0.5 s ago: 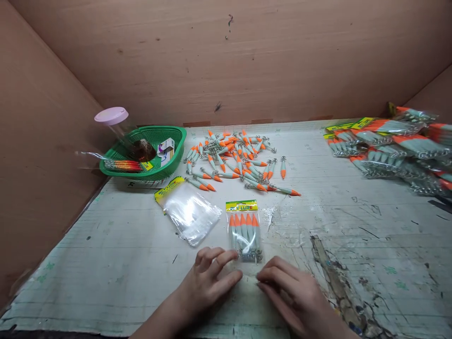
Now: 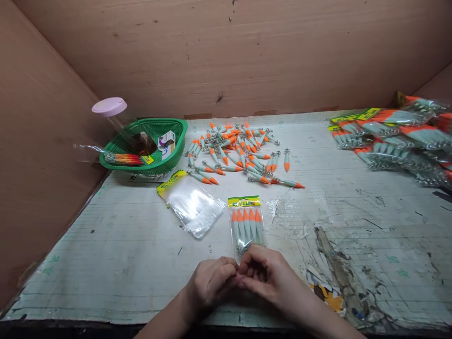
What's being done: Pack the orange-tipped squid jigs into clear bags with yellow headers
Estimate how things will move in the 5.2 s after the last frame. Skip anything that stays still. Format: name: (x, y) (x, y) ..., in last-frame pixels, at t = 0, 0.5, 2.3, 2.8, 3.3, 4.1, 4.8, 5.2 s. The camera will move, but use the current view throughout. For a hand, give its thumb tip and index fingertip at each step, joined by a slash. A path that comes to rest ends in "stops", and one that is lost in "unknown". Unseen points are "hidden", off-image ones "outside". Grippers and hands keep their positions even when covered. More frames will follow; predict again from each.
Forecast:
clear bag of squid jigs with yellow header: (246, 229) (246, 229) (246, 240) outside (428, 101) hidden hidden hidden
clear bag with yellow header: (190, 202) (190, 202) (190, 202) (190, 202) (190, 202) (219, 210) (218, 204) (224, 204)
orange-tipped squid jig: (290, 184) (290, 184) (290, 184) (290, 184) (290, 184) (290, 184) (290, 181) (285, 192)
left hand: (236, 278)/(240, 281) (236, 272)/(243, 260) (238, 251)/(241, 250) unknown

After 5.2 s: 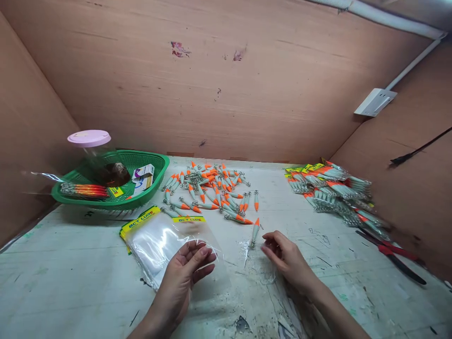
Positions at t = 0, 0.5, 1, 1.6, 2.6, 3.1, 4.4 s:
clear bag with yellow header: (198, 247) (194, 245) (195, 246) (210, 243) (189, 252) (184, 248) (197, 250)
orange-tipped squid jig: (255, 232) (253, 234) (237, 240) (211, 251) (184, 251) (179, 248) (194, 256)
orange-tipped squid jig: hidden hidden hidden hidden (232, 210) (237, 245) (208, 260)
orange-tipped squid jig: hidden hidden hidden hidden (226, 215) (218, 257) hidden
left hand: (209, 248)/(201, 245) (207, 246)/(200, 244) (207, 247)/(204, 249) (204, 249)/(213, 236) (185, 236)/(198, 230) (183, 235)/(193, 226) (197, 240)/(209, 233)
right hand: (264, 244)/(261, 240) (257, 253)/(253, 249) unknown

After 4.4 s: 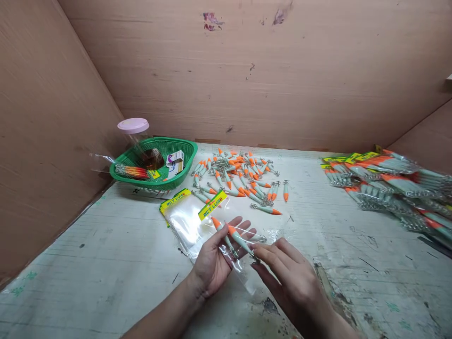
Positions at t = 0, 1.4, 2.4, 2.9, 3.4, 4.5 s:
clear bag with yellow header: (227, 232) (211, 222) (216, 226) (221, 228) (227, 230) (208, 223)
orange-tipped squid jig: (225, 236) (204, 222) (210, 227) (214, 231) (222, 237) (204, 223)
orange-tipped squid jig: (241, 242) (209, 219) (214, 223) (219, 227) (228, 233) (209, 220)
orange-tipped squid jig: hidden (244, 245) (254, 266) (242, 253) (235, 230) (212, 214)
orange-tipped squid jig: (267, 209) (267, 209) (267, 209) (267, 209) (267, 209) (259, 245)
left hand: (228, 222)/(238, 218) (207, 210)/(216, 201) (216, 214)/(223, 208) (222, 217)/(229, 211) (230, 226)/(239, 219) (210, 212)/(215, 202)
right hand: (261, 262)/(249, 254) (266, 253)/(254, 250) (288, 301)/(269, 295) (264, 285)/(247, 282) (260, 261)/(247, 250) (265, 265)/(256, 258)

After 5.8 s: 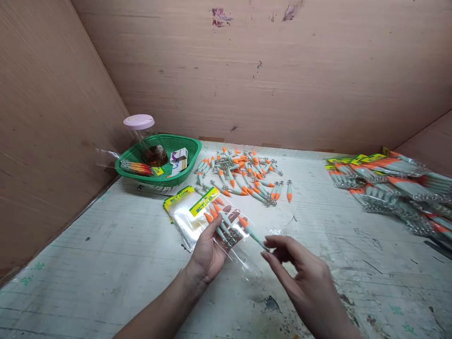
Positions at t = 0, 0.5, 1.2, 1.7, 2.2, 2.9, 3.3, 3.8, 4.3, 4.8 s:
clear bag with yellow header: (220, 224) (225, 226) (225, 227) (232, 232) (227, 228) (229, 228) (225, 227) (223, 227) (230, 230) (235, 233)
orange-tipped squid jig: (216, 228) (221, 230) (220, 232) (227, 236) (223, 232) (224, 232) (220, 230) (219, 231) (224, 234) (227, 236)
orange-tipped squid jig: (221, 224) (226, 227) (225, 227) (232, 232) (227, 228) (228, 228) (225, 227) (224, 227) (229, 231) (233, 233)
orange-tipped squid jig: (225, 218) (230, 222) (229, 222) (236, 228) (231, 223) (232, 224) (229, 222) (228, 222) (234, 227) (237, 229)
orange-tipped squid jig: (254, 234) (241, 225) (241, 228) (241, 224) (235, 220) (236, 220) (232, 217) (231, 216) (237, 221) (241, 223)
orange-tipped squid jig: (289, 191) (289, 191) (289, 191) (289, 191) (289, 191) (291, 212) (291, 227) (273, 255) (259, 235) (258, 232)
left hand: (224, 215)/(228, 207) (227, 218)/(233, 210) (226, 218)/(231, 210) (236, 226)/(240, 219) (233, 223)/(236, 216) (233, 223)/(237, 216) (230, 218)/(232, 213) (229, 219)/(232, 213) (234, 223)/(241, 217) (239, 226)/(245, 222)
right hand: (269, 254)/(268, 247) (266, 247)/(257, 246) (262, 252)/(253, 250) (267, 252)/(258, 254) (287, 184)/(286, 177) (307, 227)/(292, 214) (316, 248)/(302, 235) (301, 292)/(289, 274) (279, 266)/(269, 253) (280, 261)/(271, 255)

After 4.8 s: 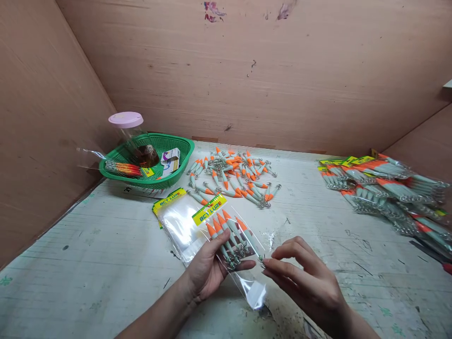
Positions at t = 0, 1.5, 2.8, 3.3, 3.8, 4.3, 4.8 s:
clear bag with yellow header: (227, 238) (230, 240) (232, 240) (232, 242) (231, 244) (232, 245) (238, 249)
orange-tipped squid jig: (219, 242) (222, 243) (224, 245) (224, 248) (224, 249) (224, 249) (230, 255)
orange-tipped squid jig: (225, 238) (229, 240) (230, 241) (230, 244) (231, 245) (230, 246) (236, 252)
orange-tipped squid jig: (230, 234) (234, 236) (236, 238) (236, 240) (236, 241) (235, 243) (240, 248)
orange-tipped squid jig: (233, 228) (238, 231) (240, 233) (240, 234) (241, 236) (240, 239) (246, 245)
orange-tipped squid jig: (250, 238) (249, 238) (249, 237) (250, 238) (251, 241) (252, 243) (254, 247)
left hand: (231, 231)/(238, 226) (234, 233)/(244, 232) (235, 233)/(245, 234) (241, 240)/(248, 237) (238, 236)/(242, 233) (242, 240)/(242, 235) (250, 249)/(250, 247)
right hand: (273, 268)/(263, 263) (277, 272)/(264, 267) (274, 273)/(264, 267) (279, 272)/(268, 262) (274, 274)/(267, 274) (270, 270)/(270, 263) (270, 276)/(263, 267)

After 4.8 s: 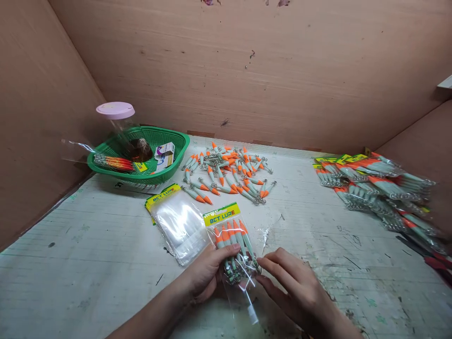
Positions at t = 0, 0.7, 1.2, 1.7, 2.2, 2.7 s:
left hand: (244, 245)/(244, 243) (237, 277)/(250, 242) (235, 273)/(247, 240) (232, 274)/(222, 253) (231, 278)/(219, 253) (231, 286)/(242, 293)
right hand: (263, 272)/(257, 263) (258, 268)/(252, 274) (262, 267)/(259, 279) (235, 294)/(235, 299) (304, 253)/(300, 257) (269, 289)/(251, 285)

